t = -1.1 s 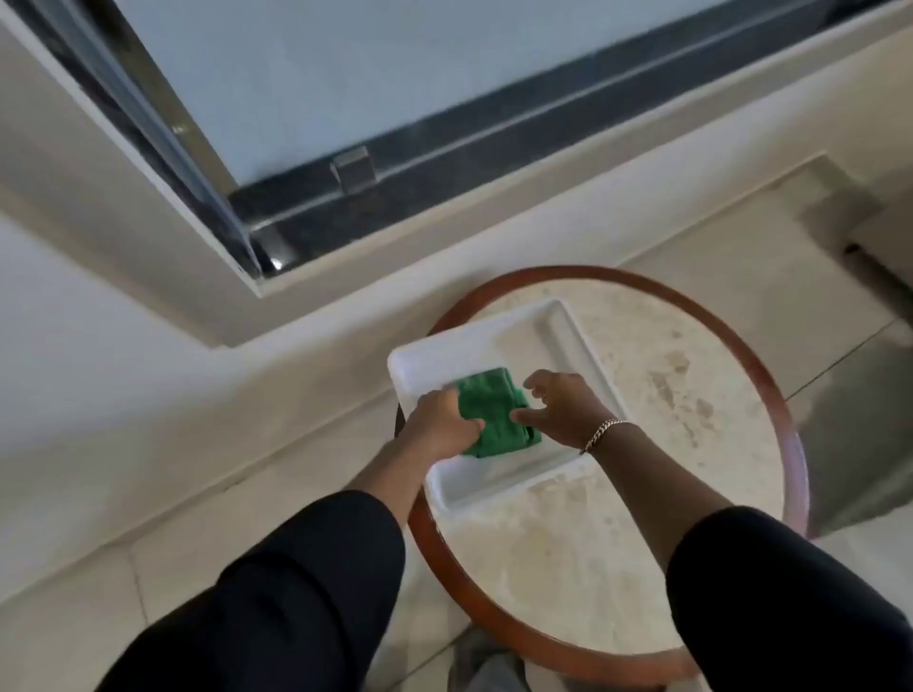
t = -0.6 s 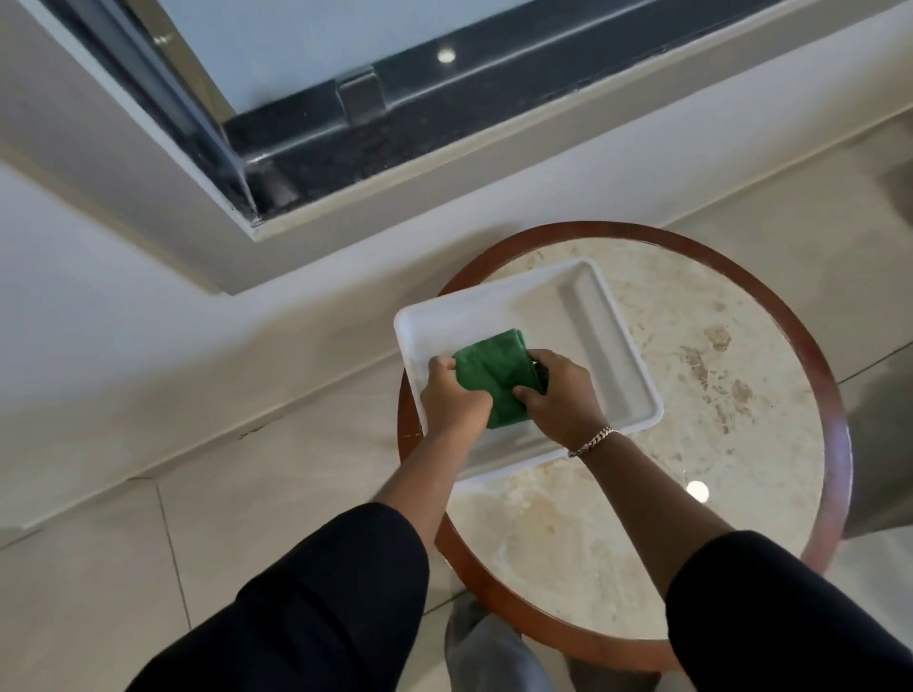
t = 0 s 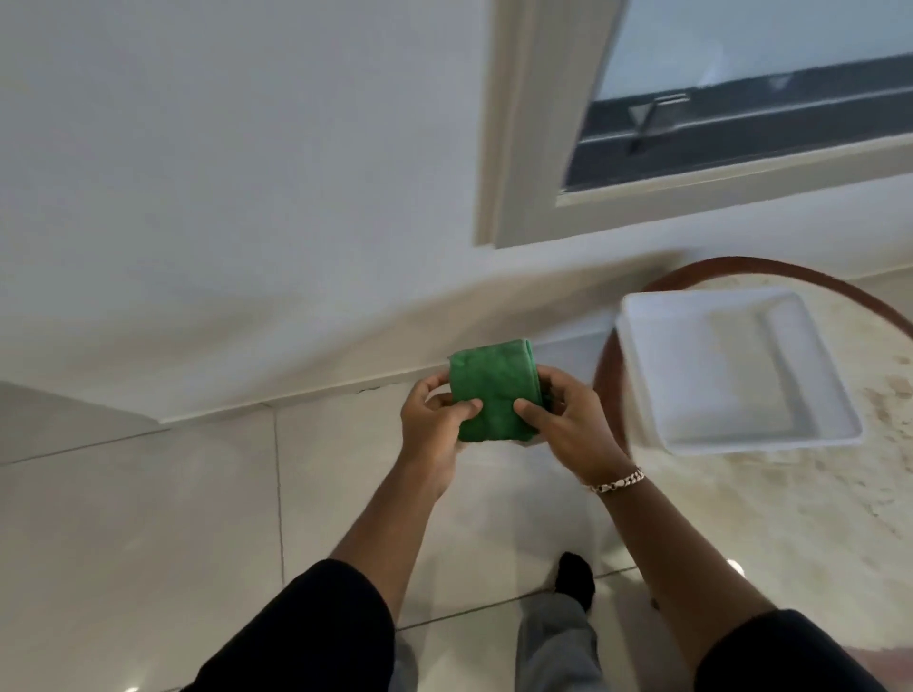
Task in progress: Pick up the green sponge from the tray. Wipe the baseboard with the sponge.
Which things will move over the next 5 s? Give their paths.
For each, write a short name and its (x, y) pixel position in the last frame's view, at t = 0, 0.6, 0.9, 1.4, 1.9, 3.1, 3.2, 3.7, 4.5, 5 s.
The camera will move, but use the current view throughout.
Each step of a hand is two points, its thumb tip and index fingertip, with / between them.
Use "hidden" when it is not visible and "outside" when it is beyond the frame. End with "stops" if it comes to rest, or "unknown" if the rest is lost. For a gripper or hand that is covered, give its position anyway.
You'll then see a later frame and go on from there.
green sponge cloth: (495, 391) (378, 434) (379, 414) (396, 400) (378, 405) (393, 401) (411, 396) (404, 399) (366, 407) (390, 405)
left hand: (478, 409)/(458, 379) (371, 445)/(357, 433) (357, 428)/(351, 417) (350, 422)/(330, 401) (345, 424)/(328, 403) (346, 434)/(325, 413) stops
right hand: (522, 407)/(523, 377) (391, 441)/(392, 416) (392, 418)/(393, 400) (383, 407)/(385, 392) (363, 414)/(364, 394) (382, 409)/(383, 392) (398, 403)/(403, 387) (394, 406)/(394, 390) (354, 418)/(352, 401) (374, 415)/(378, 392)

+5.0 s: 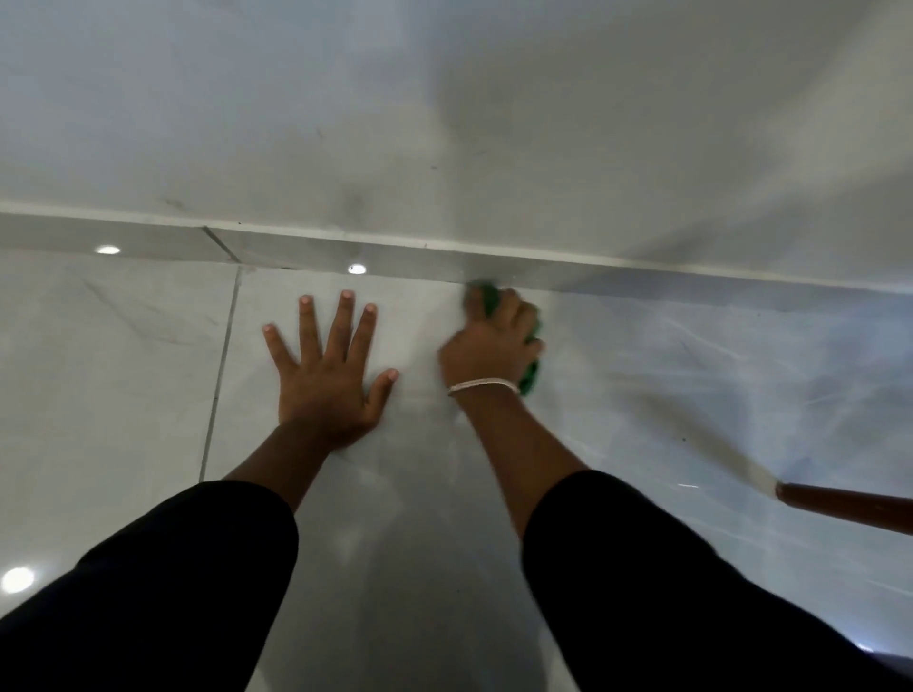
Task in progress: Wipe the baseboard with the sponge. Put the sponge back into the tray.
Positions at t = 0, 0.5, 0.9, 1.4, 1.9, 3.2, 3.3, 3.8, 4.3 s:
green sponge cloth: (502, 332) (616, 337) (460, 319) (474, 326) (487, 322) (545, 310) (591, 326) hidden hidden
left hand: (393, 371)/(363, 309) (392, 370)/(362, 308) (393, 371)/(365, 308) (390, 371)/(360, 307) (392, 372)/(363, 308) (409, 343)/(365, 312) (456, 293)/(475, 342) unknown
right hand: (462, 344)/(478, 297) (584, 347)/(595, 307) (428, 336)/(430, 290) (428, 337)/(436, 294) (456, 336)/(450, 299) (540, 310)/(554, 283) (582, 326)/(608, 289) unknown

